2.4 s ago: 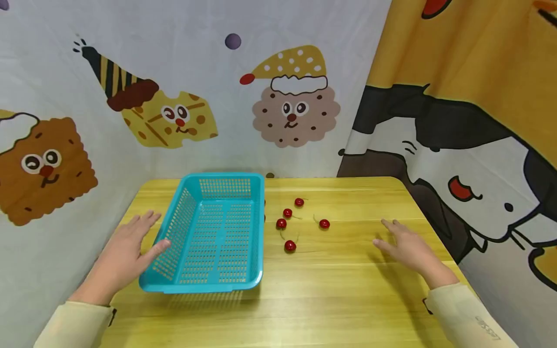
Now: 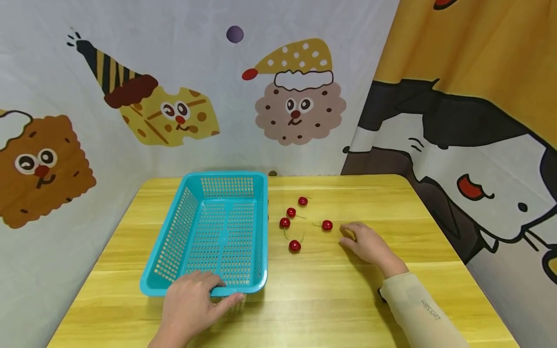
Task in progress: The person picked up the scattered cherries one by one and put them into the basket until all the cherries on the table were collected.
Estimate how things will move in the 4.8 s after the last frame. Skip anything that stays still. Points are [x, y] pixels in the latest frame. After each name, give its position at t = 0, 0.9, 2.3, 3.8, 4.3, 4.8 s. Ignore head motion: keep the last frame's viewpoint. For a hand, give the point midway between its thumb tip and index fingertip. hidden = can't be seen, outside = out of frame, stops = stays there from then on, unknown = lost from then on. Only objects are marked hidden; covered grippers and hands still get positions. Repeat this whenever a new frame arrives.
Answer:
red cherry: [327, 225] [327, 225] [223, 252] hidden [233, 258] [233, 258]
right hand: [343, 234] [330, 227] [218, 259] [228, 261] [231, 226] [285, 236]

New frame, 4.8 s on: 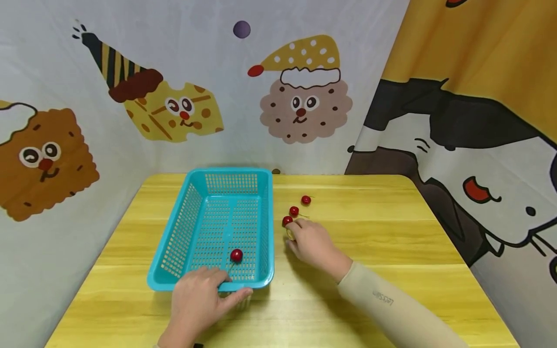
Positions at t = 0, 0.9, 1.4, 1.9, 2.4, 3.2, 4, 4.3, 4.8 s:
red cherry: [296, 245] [293, 245] [274, 210] [224, 239] [225, 250] [227, 255] hidden hidden [233, 263]
right hand: [288, 235] [290, 245] [266, 212] [218, 244] [220, 255] [226, 261] [228, 261] [225, 260] [271, 215]

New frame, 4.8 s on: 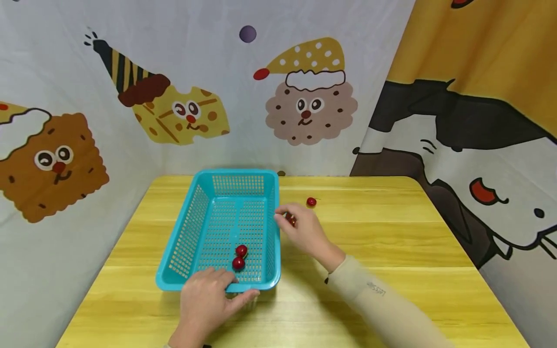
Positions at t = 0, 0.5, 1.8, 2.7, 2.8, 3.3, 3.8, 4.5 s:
red cherry: [292, 221] [292, 221] [285, 228] [286, 221] [287, 220] [287, 216] [255, 225] [244, 241]
right hand: [277, 217] [314, 220] [285, 231] [281, 236] [280, 238] [280, 218] [248, 228] [239, 245]

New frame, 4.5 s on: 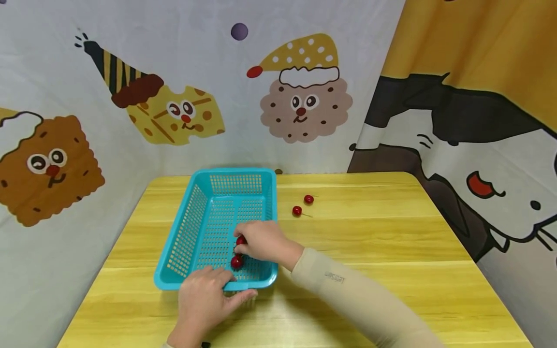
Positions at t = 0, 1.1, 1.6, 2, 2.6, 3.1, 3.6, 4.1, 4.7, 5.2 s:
red cherry: [241, 241] hidden hidden hidden hidden hidden [254, 249] stops
right hand: [236, 244] [242, 248] [243, 249] [243, 249] [238, 245] [235, 241] [243, 228] [274, 196] [283, 187] [277, 197]

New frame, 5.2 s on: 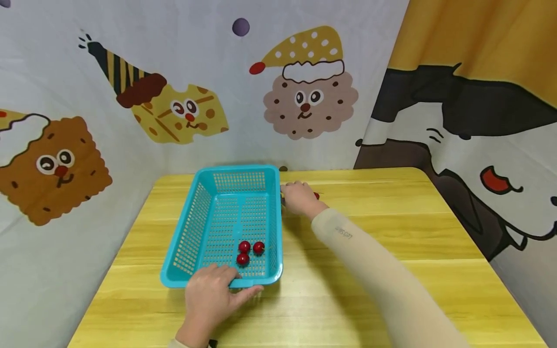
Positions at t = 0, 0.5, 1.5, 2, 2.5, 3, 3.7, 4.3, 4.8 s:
red cherry: hidden hidden hidden [290, 185] [251, 197] [247, 225] [247, 228] stops
right hand: [282, 195] [284, 197] [284, 199] [291, 185] [250, 197] [244, 226] stops

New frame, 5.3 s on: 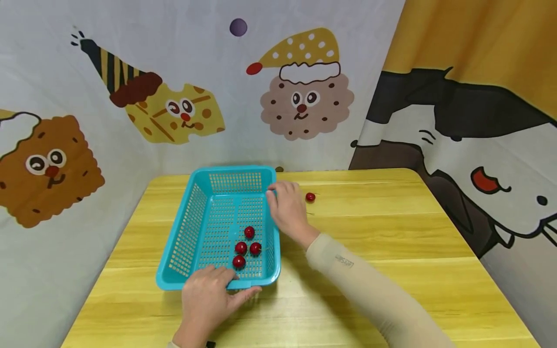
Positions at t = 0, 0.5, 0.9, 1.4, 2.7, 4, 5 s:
red cherry: [298, 208] [298, 208] [298, 207] [302, 204] [239, 218] [234, 231] [203, 230]
right hand: [268, 192] [296, 201] [297, 205] [305, 203] [234, 219] stops

